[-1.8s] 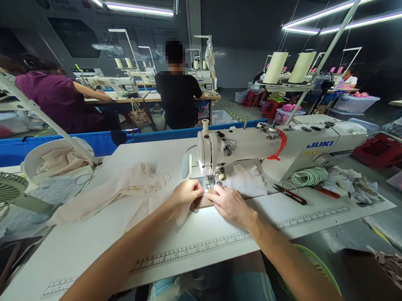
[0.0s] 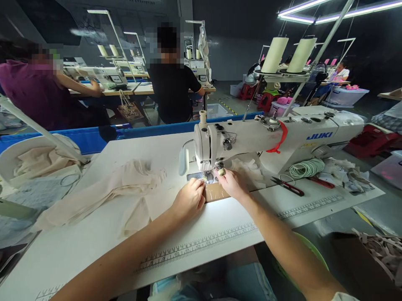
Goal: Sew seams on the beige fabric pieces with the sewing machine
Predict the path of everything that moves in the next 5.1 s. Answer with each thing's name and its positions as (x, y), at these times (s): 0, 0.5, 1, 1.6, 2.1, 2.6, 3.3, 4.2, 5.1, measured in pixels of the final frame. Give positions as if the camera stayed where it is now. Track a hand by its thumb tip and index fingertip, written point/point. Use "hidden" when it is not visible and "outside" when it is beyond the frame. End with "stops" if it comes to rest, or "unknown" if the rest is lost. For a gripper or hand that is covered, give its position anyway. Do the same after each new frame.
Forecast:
long beige fabric piece: (165, 199) (162, 197) (166, 202) outside outside outside outside outside hidden
beige fabric strip with sewn-on panel: (136, 217) (137, 214) (141, 221) outside (194, 280) (196, 279) (198, 278) (198, 278) hidden
small beige fabric panel: hidden hidden hidden hidden hidden (242, 176) (239, 171) (200, 198) (199, 195)
left hand: (199, 193)/(205, 188) (198, 188)/(204, 186) (184, 178)/(185, 176) outside outside outside (237, 174)/(235, 173) (190, 197)/(186, 205) (143, 182)/(142, 180)
right hand: (216, 172)/(216, 179) (215, 172)/(218, 179) (211, 189)/(208, 187) outside (216, 272)/(221, 282) (253, 176)/(251, 176) (247, 178)/(248, 178) (248, 178)/(248, 180) (246, 177)/(243, 179)

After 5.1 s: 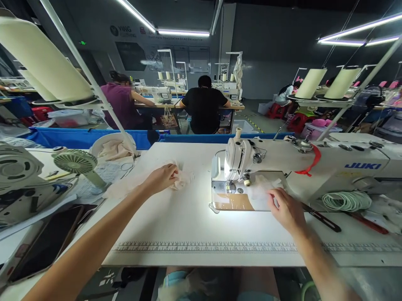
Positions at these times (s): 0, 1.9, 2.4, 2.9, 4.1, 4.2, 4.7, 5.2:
small beige fabric panel: (221, 201) (224, 202) (223, 203) (227, 201) (229, 192) (229, 191) stops
long beige fabric piece: (151, 177) hidden (193, 208) (197, 205) (195, 204) (195, 203) (194, 203) (194, 199)
right hand: (271, 194)/(267, 195) (234, 202)/(236, 208) (233, 204)/(230, 203) (230, 205)/(230, 205) (240, 194)/(236, 194) (240, 189)/(237, 191) (241, 184)/(242, 191) (243, 185)/(244, 192)

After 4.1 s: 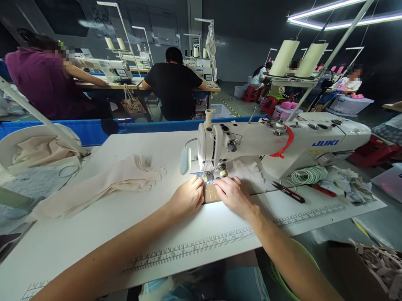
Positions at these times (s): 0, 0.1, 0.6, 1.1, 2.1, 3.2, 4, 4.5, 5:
small beige fabric panel: (206, 184) (206, 183) (206, 182) (204, 181) (194, 200) (197, 197) (201, 196) (202, 196) (204, 194)
long beige fabric piece: (168, 205) (168, 204) (167, 203) (166, 200) (128, 233) (129, 214) stops
long beige fabric piece: (107, 182) (107, 182) (107, 182) (107, 182) (107, 182) (142, 204) (175, 208) (168, 206) (161, 203)
left hand: (202, 191)/(202, 193) (203, 191)/(202, 193) (202, 191)/(202, 194) (200, 184)/(202, 185) (152, 198)/(148, 205) (168, 191)/(165, 199) (201, 187)/(196, 188) unknown
right hand: (217, 184)/(213, 185) (218, 179)/(215, 182) (218, 174)/(220, 181) (221, 174)/(222, 182) (205, 194)/(204, 200) (210, 207)/(204, 205) (215, 200)/(207, 198) (213, 197)/(205, 191) (212, 198)/(206, 192)

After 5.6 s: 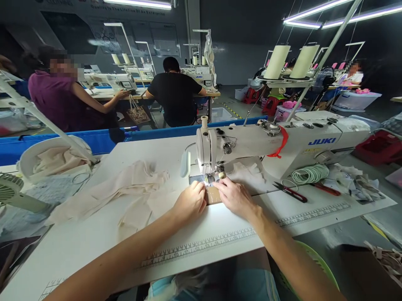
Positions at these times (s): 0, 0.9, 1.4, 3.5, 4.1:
left hand: (202, 196)/(205, 195) (202, 196)/(204, 196) (201, 194)/(203, 196) outside/(230, 295) (240, 178)/(240, 182)
right hand: (222, 189)/(214, 187) (219, 175)/(221, 183) (219, 174)/(222, 185) (255, 182)/(253, 182) (253, 183)/(250, 182)

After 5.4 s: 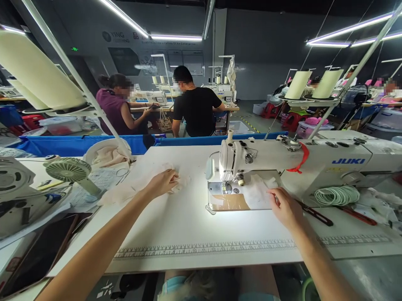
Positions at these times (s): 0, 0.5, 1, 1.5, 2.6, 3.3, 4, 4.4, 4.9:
small beige fabric panel: (217, 201) (217, 202) (217, 204) (219, 205) (223, 204) (224, 193) (224, 191) (223, 190) (214, 197)
long beige fabric piece: (148, 184) (178, 201) (192, 209) (195, 210) (194, 212) (192, 206) (191, 202) stops
left hand: (177, 181)/(177, 180) (199, 192)/(194, 194) (221, 196)/(215, 198) (220, 196)/(216, 198) (219, 209)/(225, 206) (220, 199)/(224, 197) (220, 199)/(222, 199) (220, 196)/(222, 195) (207, 188)/(206, 194)
right hand: (272, 193)/(268, 192) (225, 214)/(223, 210) (227, 206)/(227, 205) (230, 205)/(228, 205) (226, 205)/(225, 205) (235, 197)/(231, 198) (235, 183)/(237, 192) (236, 183)/(237, 191) (224, 198)/(220, 193)

